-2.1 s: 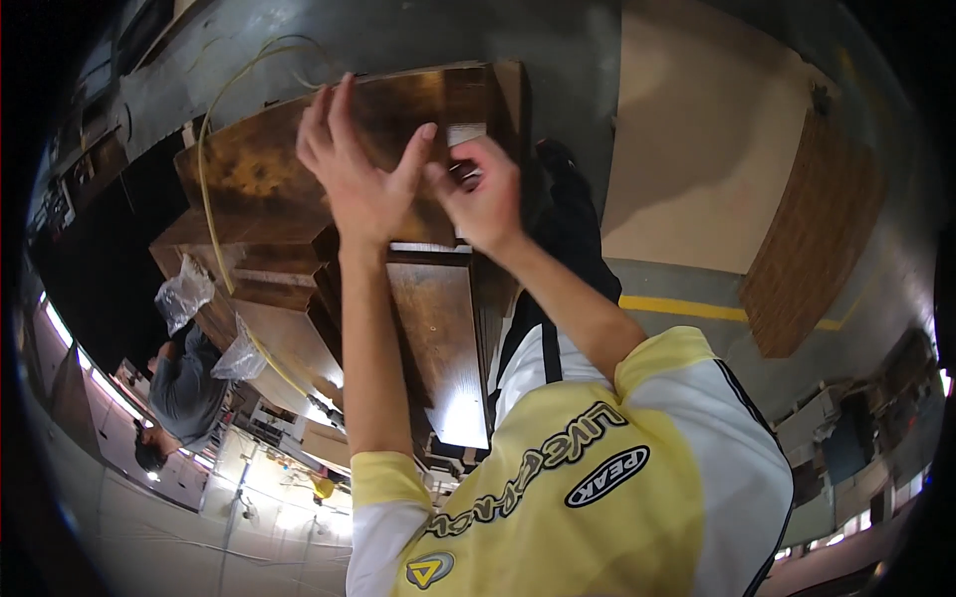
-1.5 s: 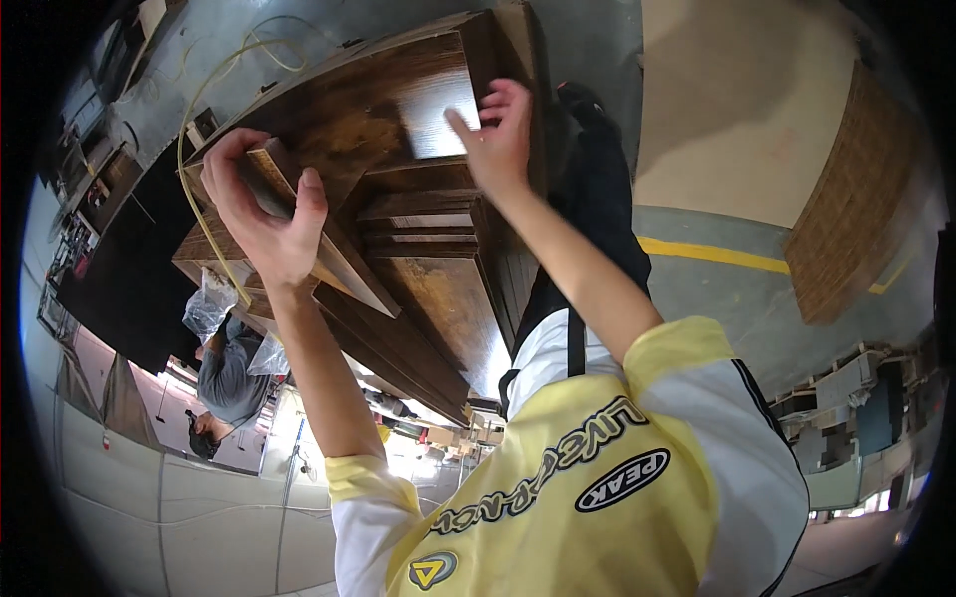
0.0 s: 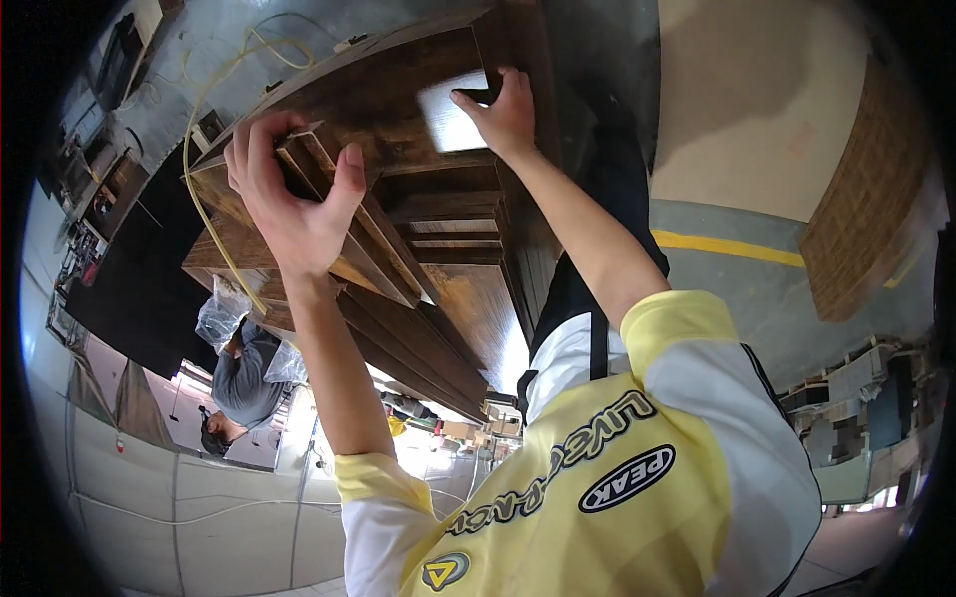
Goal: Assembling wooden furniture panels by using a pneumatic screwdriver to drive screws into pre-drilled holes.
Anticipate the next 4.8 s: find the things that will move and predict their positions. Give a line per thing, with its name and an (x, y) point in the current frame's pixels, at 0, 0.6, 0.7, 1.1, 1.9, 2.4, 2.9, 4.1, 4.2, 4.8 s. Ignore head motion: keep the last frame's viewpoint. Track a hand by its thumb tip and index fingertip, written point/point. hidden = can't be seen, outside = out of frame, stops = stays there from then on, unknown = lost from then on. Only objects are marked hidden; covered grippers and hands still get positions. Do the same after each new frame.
long dark wood-grain panels: (351, 187) (377, 169) (374, 169) (387, 172) (319, 161) (366, 93) (395, 59) (834, 509) (857, 473) (898, 294)
left hand: (359, 147)/(304, 127) (361, 144)/(309, 127) (358, 142)/(308, 125) (346, 142)/(296, 121) (333, 183)/(315, 175) (293, 124)/(285, 138) (249, 161)/(268, 167) unknown
right hand: (456, 98)/(495, 72) (407, 159)/(431, 136) (386, 199)/(402, 165) (359, 247)/(389, 188) (566, 58)/(576, 25) outside unknown

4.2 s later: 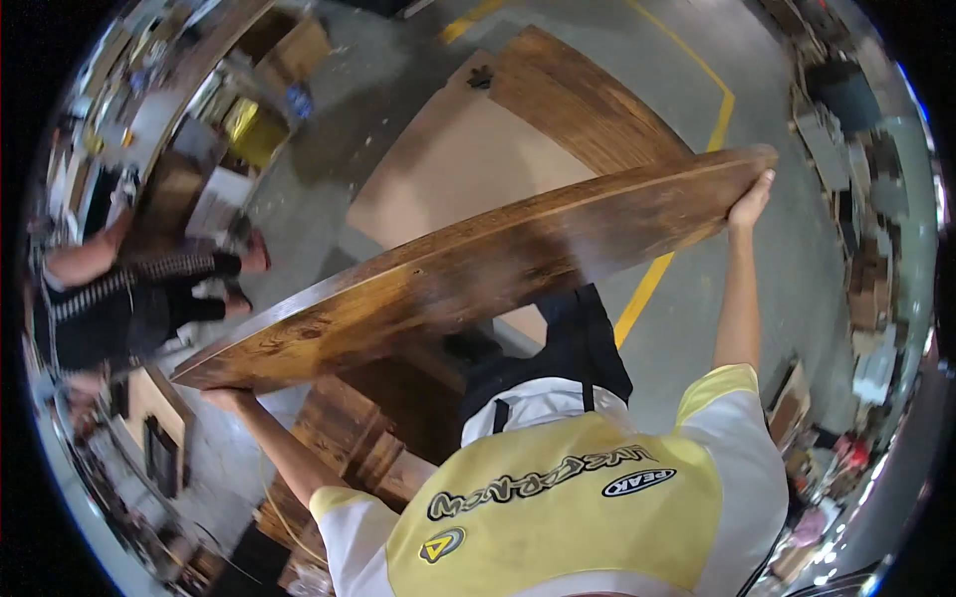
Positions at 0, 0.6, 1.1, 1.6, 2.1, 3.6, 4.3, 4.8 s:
long dark wood-grain panels: (485, 261) (606, 139) (618, 121) (606, 120) (570, 121) (629, 135) (660, 136) (660, 136)
left hand: (195, 389)/(203, 362) (413, 71)/(391, 99) (506, 44)/(483, 55) (501, 62)/(477, 52) (473, 66)/(476, 73) (554, 103)/(568, 104) (559, 207)/(567, 220) (542, 264)/(541, 269)
right hand: (769, 170)/(749, 160) (739, 217)/(733, 235) (736, 237)/(731, 256) (726, 219)/(722, 233) (661, 122)/(666, 119) (737, 210)/(725, 224) (716, 299)/(714, 306) (686, 312)/(685, 313)

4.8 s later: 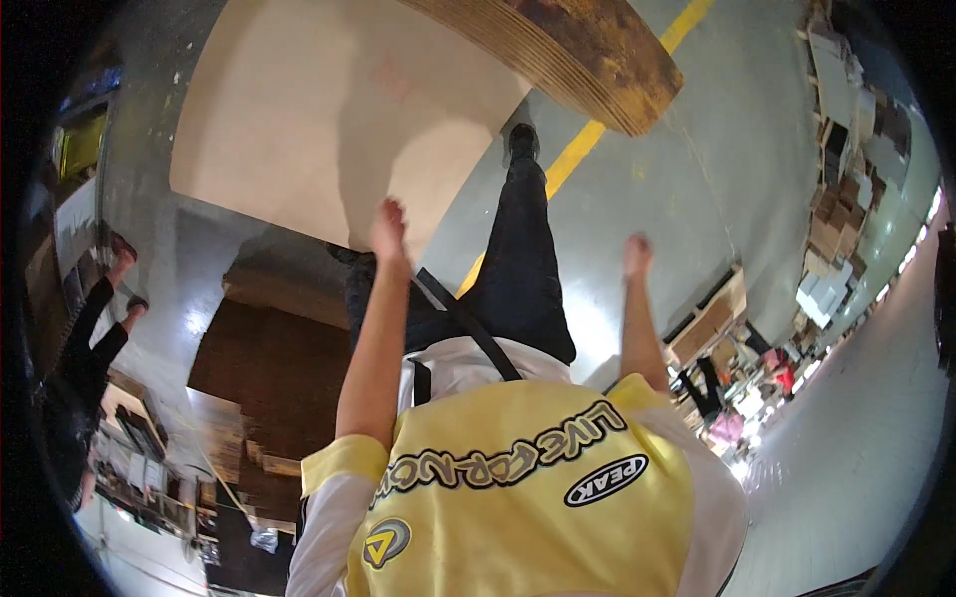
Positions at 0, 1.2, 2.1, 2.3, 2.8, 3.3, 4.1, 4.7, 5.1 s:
nearly empty clear plastic bag: hidden hidden (260, 502) (260, 502) (260, 502) (284, 508) (303, 539) (339, 511) (328, 483)
left hand: (364, 210)/(372, 205) (465, 267)/(467, 264) (388, 459)/(385, 468) (370, 440)/(377, 453) (303, 551)/(298, 546) (278, 556)/(279, 553) (317, 590)/(309, 585) (342, 551)/(336, 543) (334, 519)/(332, 525)
right hand: (603, 233)/(603, 232) (705, 159)/(701, 165) (271, 440)/(249, 434) (272, 438)/(249, 430) (260, 434)/(247, 429) (276, 433)/(257, 426) (253, 485)/(238, 482) (312, 566)/(315, 564) (306, 529)/(310, 529)

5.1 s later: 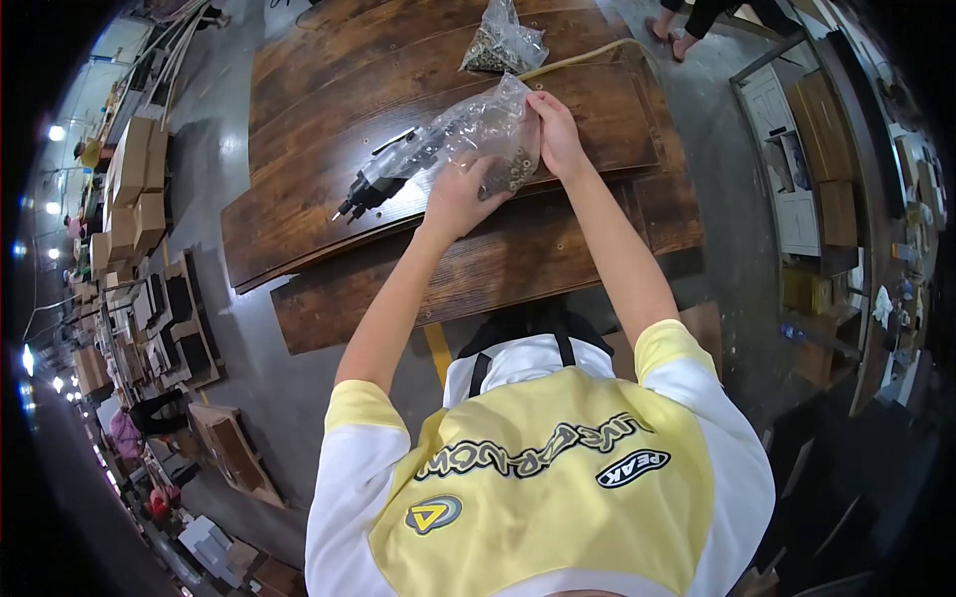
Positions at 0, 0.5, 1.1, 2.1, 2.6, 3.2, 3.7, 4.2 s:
nearly empty clear plastic bag: (481, 142) (493, 144) (494, 154) (467, 148) (503, 156) (510, 146) (477, 115) (475, 113)
left hand: (505, 195)/(493, 161) (520, 188)/(520, 149) (528, 181)/(533, 155) (518, 143)/(499, 115) (539, 164)/(523, 139) (545, 144)/(528, 133) (510, 117)/(509, 110) (513, 110)/(498, 114)
right hand: (531, 97)/(524, 102) (567, 127)/(569, 123) (513, 197)/(499, 200) (501, 192)/(499, 201) (558, 178)/(550, 192) (528, 203)/(517, 209) (505, 139)/(488, 154) (503, 146)/(489, 159)

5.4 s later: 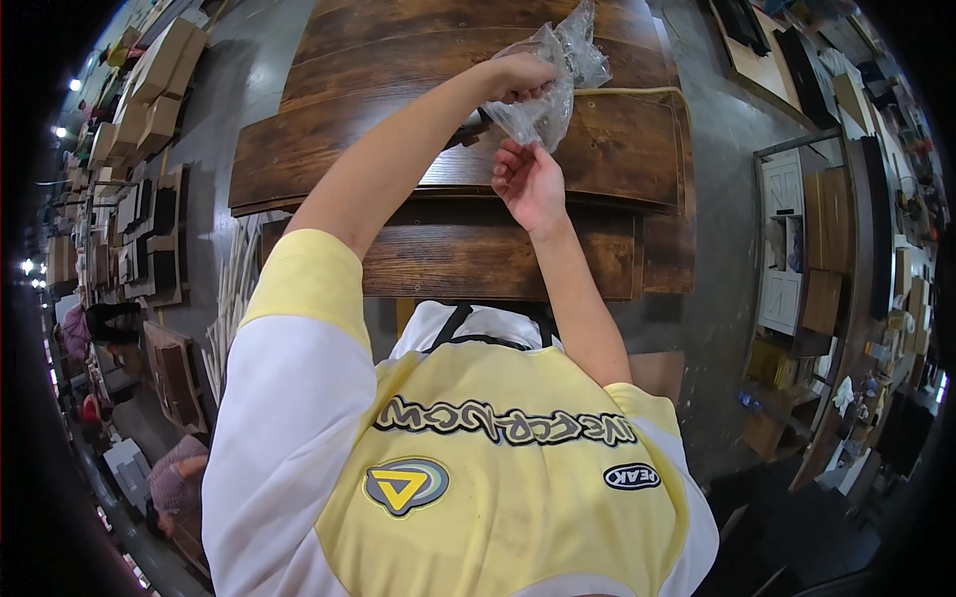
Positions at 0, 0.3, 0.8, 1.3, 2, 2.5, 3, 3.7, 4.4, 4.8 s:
silver pneumatic screwdriver: (472, 125) (472, 125) (472, 125) (472, 125) (472, 125) (472, 125) (472, 125) (472, 125) (472, 125) (432, 133)
nearly empty clear plastic bag: (535, 97) (533, 99) (511, 29) outside (601, 49) stops
handful of brass insert screws: (526, 90) (475, 129) (384, 215) (418, 293) (520, 268) (444, 249) (378, 246) (405, 245) (389, 224) (354, 249)
left hand: (564, 72)/(545, 89) (548, 82)/(521, 83) (391, 180)/(386, 209) (421, 269)/(424, 285) (508, 231)/(525, 266) (429, 203)/(453, 248) (385, 211)/(391, 237) (420, 219)/(412, 232) (412, 215)/(424, 221) (365, 224)/(381, 232)
right hand: (533, 143)/(506, 146) (528, 140)/(502, 143) (553, 62)/(544, 81) (655, 8)/(651, 19) (593, 166)/(582, 168) (452, 232)/(445, 225) (412, 212)/(408, 201) (427, 219)/(423, 210) (416, 216)/(412, 206) (439, 130)/(444, 137)

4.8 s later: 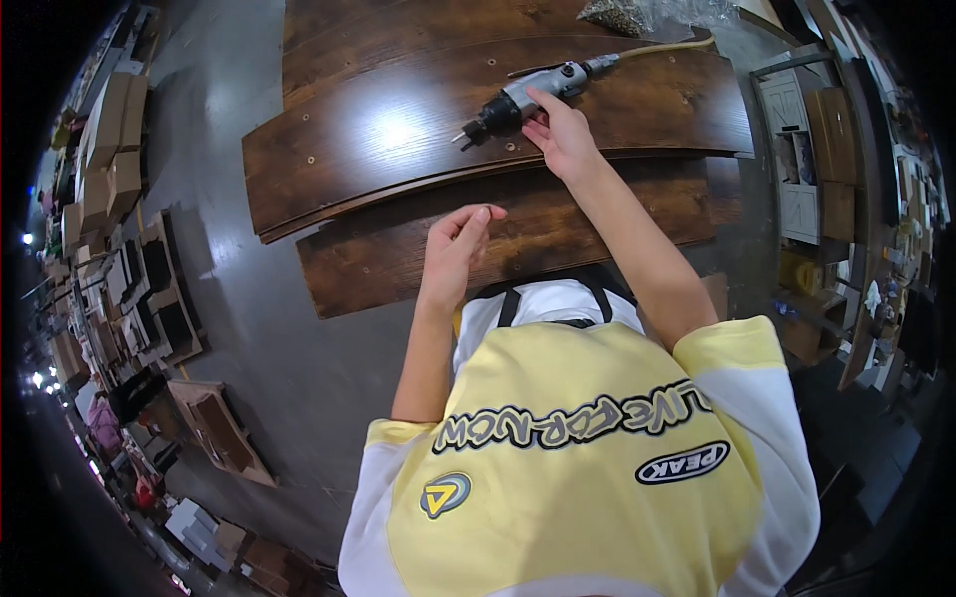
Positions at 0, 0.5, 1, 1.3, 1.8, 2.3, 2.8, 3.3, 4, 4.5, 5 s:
silver pneumatic screwdriver: (533, 96) (543, 89) (544, 104) (549, 107) (609, 149) (746, 166) (816, 178) (835, 190) (772, 98) (745, 75) (739, 78)
handful of brass insert screws: (472, 243) (435, 266) (426, 263) (439, 261) (461, 251) (637, 251) (722, 245) hidden hidden (624, 214) (631, 257)
single brass insert screw: hidden hidden hidden hidden (504, 234) (664, 238) (739, 229) (770, 235) (701, 111) (696, 97) (691, 98)
left hand: (482, 212)/(498, 217) (442, 238)/(462, 241) (428, 226)/(448, 226) (441, 226)/(462, 227) (493, 234)/(497, 236) (665, 246)/(654, 236) (741, 237)/(732, 229) (745, 242)/(738, 236) (688, 120)/(683, 111) (620, 191)/(632, 204) (626, 232)/(637, 247)
right hand: (529, 92)/(528, 100) (526, 80)/(546, 93) (532, 94)/(563, 110) (528, 101)/(573, 117) (601, 132)/(602, 129) (751, 142)/(737, 124) (811, 166)/(802, 139) (833, 189)/(827, 140) (747, 83)/(757, 66) (719, 62)/(731, 48) (715, 61)/(726, 52)

